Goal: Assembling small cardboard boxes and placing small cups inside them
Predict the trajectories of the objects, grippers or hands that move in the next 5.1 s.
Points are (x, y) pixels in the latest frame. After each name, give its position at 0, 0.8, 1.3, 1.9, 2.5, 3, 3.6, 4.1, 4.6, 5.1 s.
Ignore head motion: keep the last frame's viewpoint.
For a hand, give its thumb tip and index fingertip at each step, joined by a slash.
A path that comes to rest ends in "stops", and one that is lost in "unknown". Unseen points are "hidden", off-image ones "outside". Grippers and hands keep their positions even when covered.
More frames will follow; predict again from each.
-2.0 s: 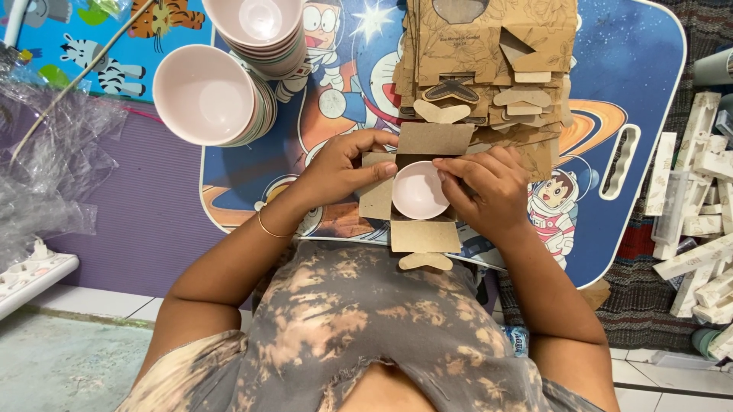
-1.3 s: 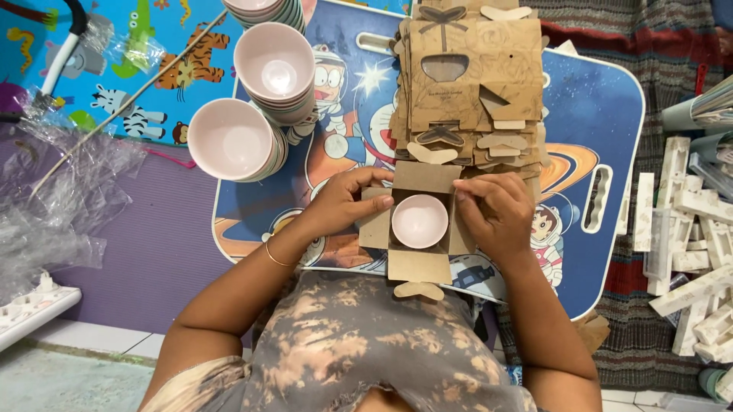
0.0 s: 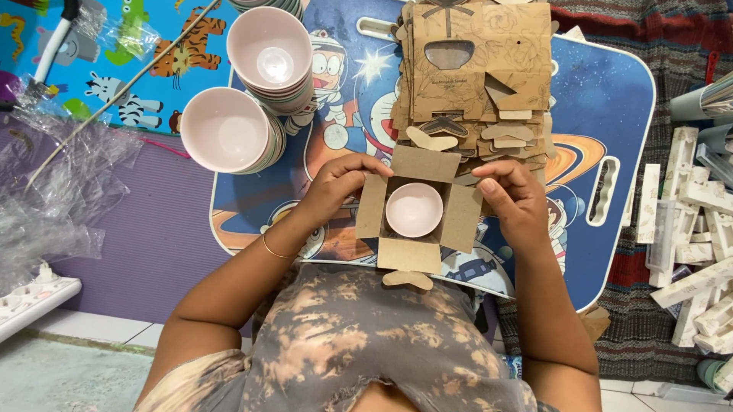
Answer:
left hand: (366, 176)/(388, 168) (389, 193)/(398, 162) (397, 206)/(400, 168) (401, 210)/(405, 172) (401, 209)/(408, 179) (404, 219)/(416, 184) stops
right hand: (488, 180)/(480, 170) (482, 183)/(474, 173) (475, 196)/(468, 180) (475, 197)/(468, 181) (474, 197)/(466, 182) (478, 194)/(466, 181) (443, 215)/(448, 185) (433, 213)/(442, 183) (434, 210)/(443, 177) (435, 208)/(443, 176)

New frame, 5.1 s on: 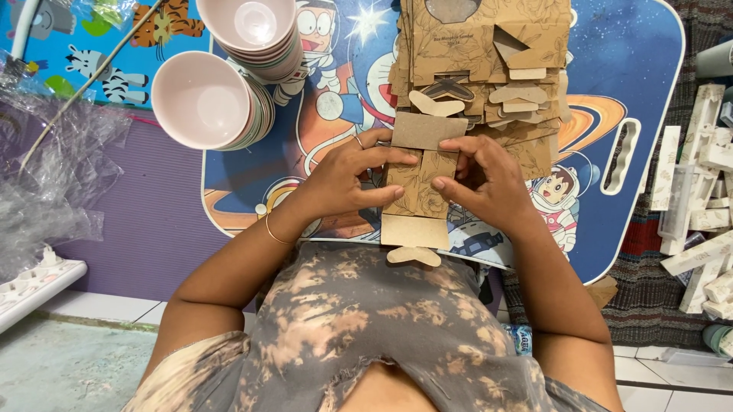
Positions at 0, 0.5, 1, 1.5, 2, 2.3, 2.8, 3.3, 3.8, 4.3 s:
left hand: (402, 194)/(415, 158) (402, 193)/(415, 153) (403, 197)/(417, 153) (408, 191)/(419, 162) (406, 190)/(419, 153) (403, 192)/(416, 155) (403, 193)/(413, 162) (406, 188)/(413, 163) (383, 197)/(410, 175) (399, 220)/(410, 180)
right hand: (436, 180)/(444, 146) (444, 176)/(451, 144) (443, 181)/(443, 157) (434, 182)/(429, 168) (448, 174)/(443, 156) (445, 178)/(446, 152) (442, 177)/(444, 150) (443, 173)/(451, 136) (445, 168)/(453, 139) (452, 168)/(492, 111)

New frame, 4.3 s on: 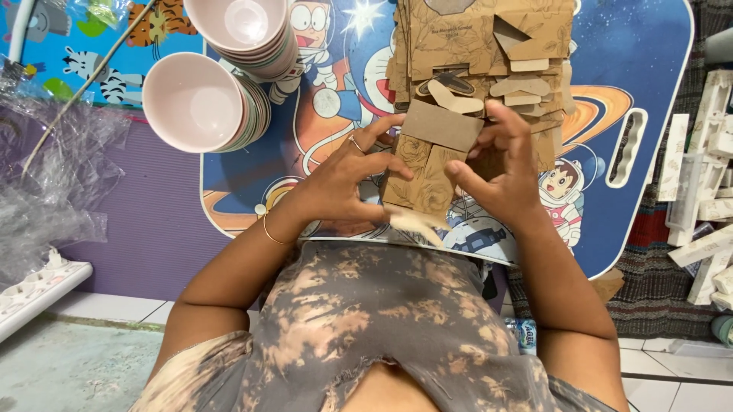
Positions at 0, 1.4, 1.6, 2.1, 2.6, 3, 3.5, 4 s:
small brown cardboard box with butterfly tabs: (425, 176) (402, 183) (401, 181) stops
left hand: (399, 219)/(409, 178) (401, 173)/(398, 166) (400, 170)/(397, 163) (396, 166)/(396, 161) (396, 165)/(394, 159) (390, 157)/(388, 156) stops
right hand: (451, 164)/(492, 105) (431, 185)/(426, 170) (428, 187)/(422, 172) (430, 186)/(423, 171) (429, 187)/(422, 172) (430, 186)/(421, 175) (438, 185)/(425, 176) (428, 189)/(420, 181)

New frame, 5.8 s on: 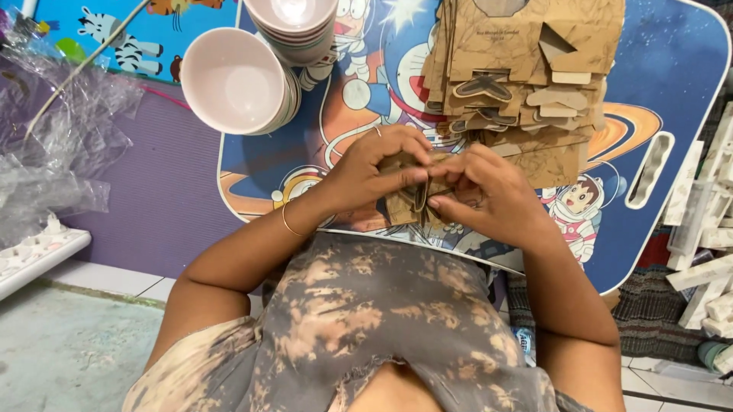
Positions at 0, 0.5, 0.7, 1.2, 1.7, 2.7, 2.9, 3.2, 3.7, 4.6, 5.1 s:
left hand: (428, 177)/(429, 159) (423, 171)/(422, 157) (422, 167)/(415, 153) (415, 194)/(422, 193) (413, 197)/(417, 197) (419, 181)/(419, 186) (422, 181)/(427, 172) (425, 184)/(437, 154) (432, 181)/(438, 159) (436, 178)/(438, 155) (431, 179)/(438, 156)
right hand: (433, 201)/(436, 174) (432, 196)/(439, 184) (419, 201)/(431, 198) (435, 184)/(443, 189) (436, 182)/(446, 190) (435, 188)/(446, 193) (433, 191)/(445, 195) (437, 180)/(452, 170) (432, 176)/(437, 150) stops

